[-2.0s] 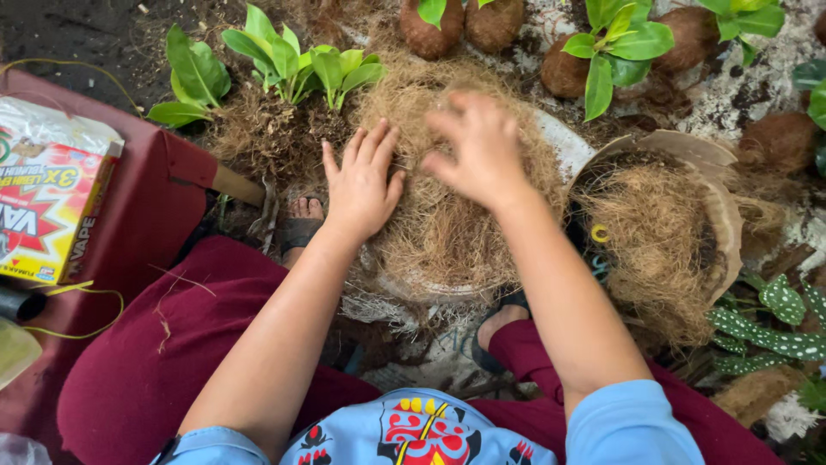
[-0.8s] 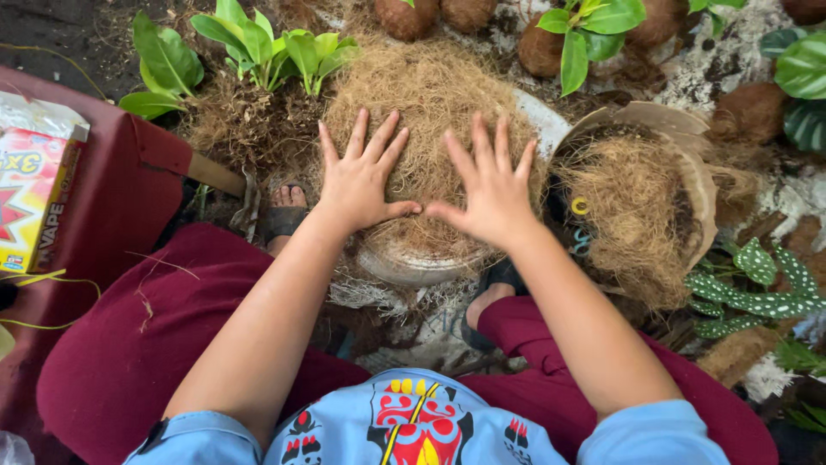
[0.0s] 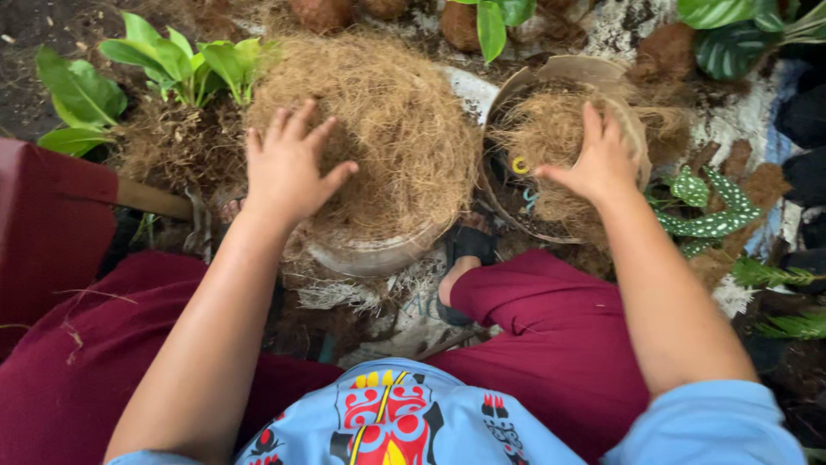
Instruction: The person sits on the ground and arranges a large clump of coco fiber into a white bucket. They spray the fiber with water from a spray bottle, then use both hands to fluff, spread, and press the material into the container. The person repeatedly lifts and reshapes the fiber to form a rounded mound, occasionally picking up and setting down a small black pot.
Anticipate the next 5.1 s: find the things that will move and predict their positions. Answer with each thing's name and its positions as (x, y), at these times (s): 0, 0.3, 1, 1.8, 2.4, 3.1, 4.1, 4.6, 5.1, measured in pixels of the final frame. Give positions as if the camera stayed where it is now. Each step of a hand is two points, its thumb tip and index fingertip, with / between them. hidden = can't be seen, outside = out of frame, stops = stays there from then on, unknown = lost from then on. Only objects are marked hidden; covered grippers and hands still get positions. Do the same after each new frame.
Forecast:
clump of brown coco fiber: (561, 149) (566, 141) (508, 81) (481, 134) (463, 137) (427, 123) (435, 129) (379, 136) (377, 157)
left hand: (353, 167)/(328, 118) (393, 154)/(373, 133) (467, 107)/(465, 110) (477, 223)/(456, 102) (385, 142)/(393, 119) (390, 133)/(382, 112) (406, 159)/(401, 141) (311, 131)/(308, 115) (334, 155)/(332, 152)
right hand: (539, 170)/(588, 103) (582, 159)/(602, 107) (517, 165)/(537, 82) (482, 172)/(495, 141) (635, 122)/(623, 90) (559, 127)/(561, 106) (476, 162)/(477, 122) (458, 142)/(455, 118) (416, 169)/(408, 142)

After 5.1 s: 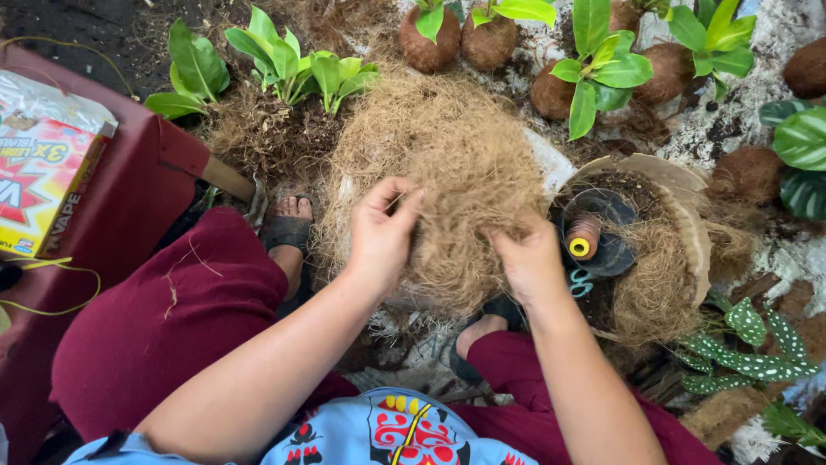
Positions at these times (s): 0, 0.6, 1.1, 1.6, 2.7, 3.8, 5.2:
clump of brown coco fiber: (462, 213) (473, 203) (462, 211) (470, 185) (451, 178) (473, 198) (483, 187)
left hand: (423, 198)/(422, 195) (445, 213)/(442, 188) (401, 169)/(398, 164) (436, 221)/(434, 193) (413, 202)/(418, 174) (455, 236)/(456, 199) (423, 195)/(401, 165)
right hand: (488, 231)/(488, 204) (508, 237)/(503, 194) (500, 224)/(506, 194) (475, 254)/(493, 203) (509, 218)/(518, 192) (468, 247)/(479, 210) (534, 230)/(556, 185)

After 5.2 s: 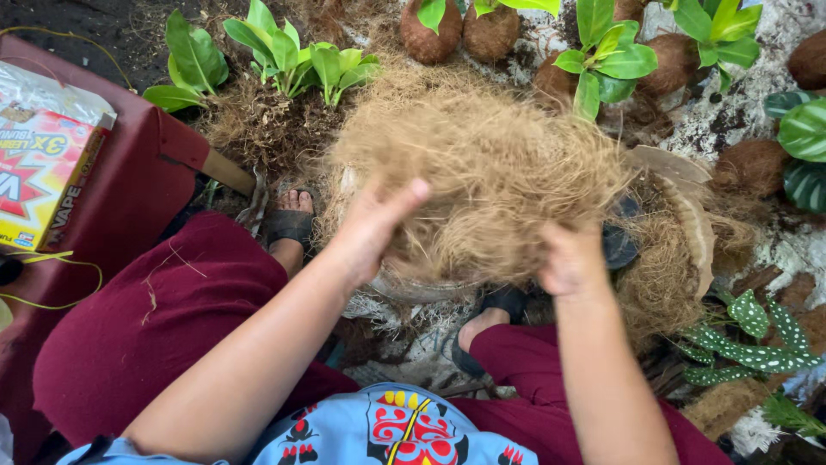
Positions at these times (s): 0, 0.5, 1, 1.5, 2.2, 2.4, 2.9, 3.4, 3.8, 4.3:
clump of brown coco fiber: (484, 181) (463, 181) (464, 188) (465, 193) (466, 183) (472, 183) (461, 178) (466, 175) (461, 186) (444, 186)
left hand: (422, 189)/(401, 158) (406, 182)/(398, 159) (445, 216)/(442, 183) (408, 172)/(403, 149) (391, 170)/(388, 143) (425, 197)/(411, 168) (430, 208)/(419, 177) (406, 161)/(414, 158) (402, 168)/(390, 134) (382, 158)/(374, 143)
right hand: (535, 224)/(558, 178) (518, 240)/(525, 193) (483, 254)/(488, 209) (541, 207)/(549, 177) (560, 209)/(572, 164) (544, 203)/(560, 181) (495, 239)/(505, 192) (529, 225)/(538, 167) (519, 209)/(550, 137) (536, 233)/(568, 190)

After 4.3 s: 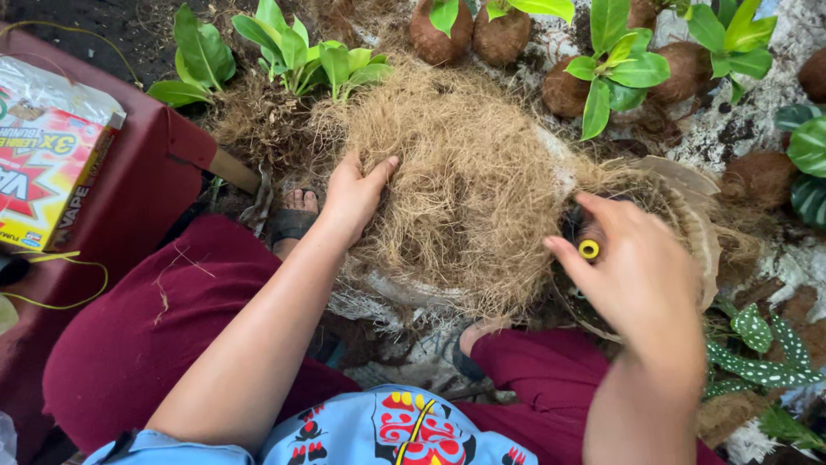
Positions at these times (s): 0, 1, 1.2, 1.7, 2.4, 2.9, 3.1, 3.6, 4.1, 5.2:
clump of brown coco fiber: (454, 191) (442, 197) (444, 188) (440, 182) (443, 188) (443, 181) (444, 181) (456, 173) (448, 176) (461, 177)
left hand: (394, 161)/(385, 146) (379, 162)/(374, 148) (375, 157)/(351, 140) (390, 158)/(382, 133) (440, 230)/(421, 161) (430, 234)/(414, 158) (428, 216)/(410, 165) (411, 236)/(395, 213) (430, 239)/(419, 209) (450, 280)/(460, 224)
right hand: (549, 242)/(582, 200) (456, 283)/(440, 274) (445, 285)/(444, 256) (473, 188)/(478, 169) (452, 218)/(460, 163) (431, 220)/(456, 143) (464, 196)/(482, 153) (424, 190)/(438, 138) (473, 210)/(474, 186) (477, 267)/(490, 206)

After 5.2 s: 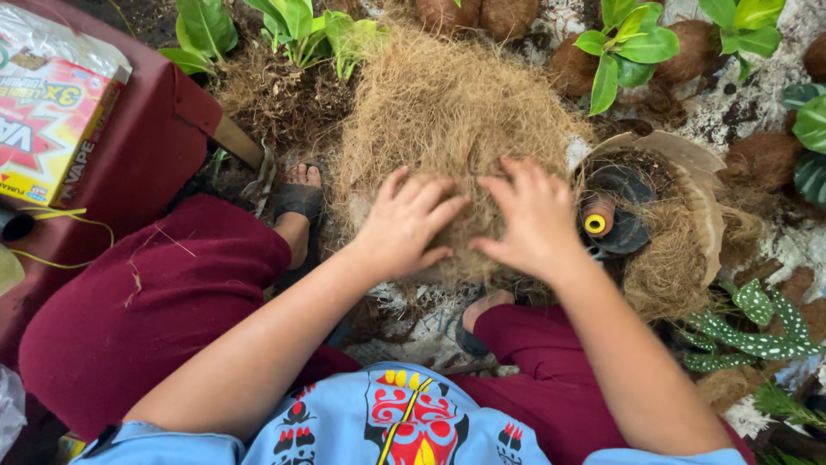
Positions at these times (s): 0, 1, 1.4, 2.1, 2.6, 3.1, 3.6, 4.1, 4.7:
left hand: (446, 254)/(457, 196) (434, 216)/(422, 137) (414, 185)/(403, 138) (365, 152)/(353, 141) (384, 158)/(336, 130) (418, 250)/(423, 211) (413, 249)/(420, 217) (442, 261)/(457, 210) (475, 216)/(491, 163)
right hand: (474, 242)/(488, 179) (433, 160)/(444, 100) (426, 158)/(442, 94) (378, 163)/(382, 105) (406, 164)/(405, 120) (452, 258)/(445, 228) (476, 269)/(484, 251) (489, 270)/(485, 248) (535, 167)/(561, 146)

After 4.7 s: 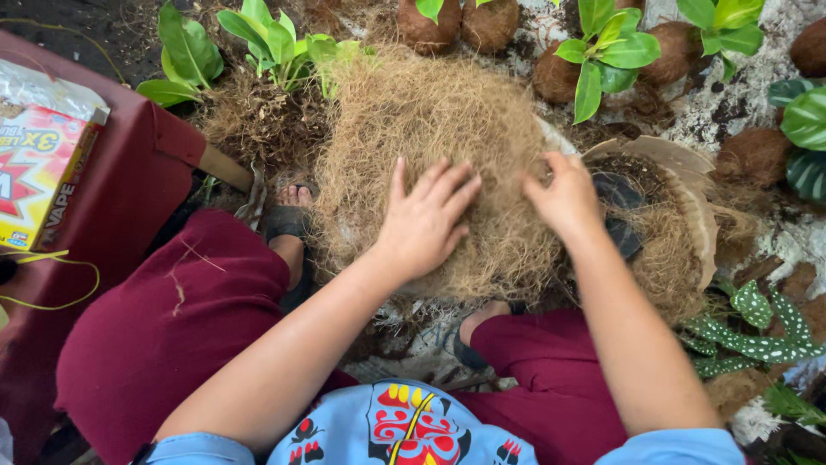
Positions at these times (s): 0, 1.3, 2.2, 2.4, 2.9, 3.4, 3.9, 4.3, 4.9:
clump of brown coco fiber: (436, 168) (433, 166) (438, 168) (440, 169) (440, 167) (445, 171) (437, 182) (437, 190) (437, 183)
left hand: (463, 231)/(476, 178) (449, 212)/(444, 165) (444, 218)/(423, 155) (444, 218)/(428, 154) (451, 231)/(450, 175) (445, 211)/(449, 178) (444, 229)/(442, 194) (402, 294)/(406, 243) (389, 249)/(396, 243)
right hand: (520, 178)/(545, 156) (467, 179)/(458, 152) (445, 225)/(459, 169) (448, 224)/(460, 169) (445, 264)/(471, 196) (434, 289)/(426, 265) (441, 312)/(432, 280) (469, 299)/(455, 268) (442, 300)/(451, 264)

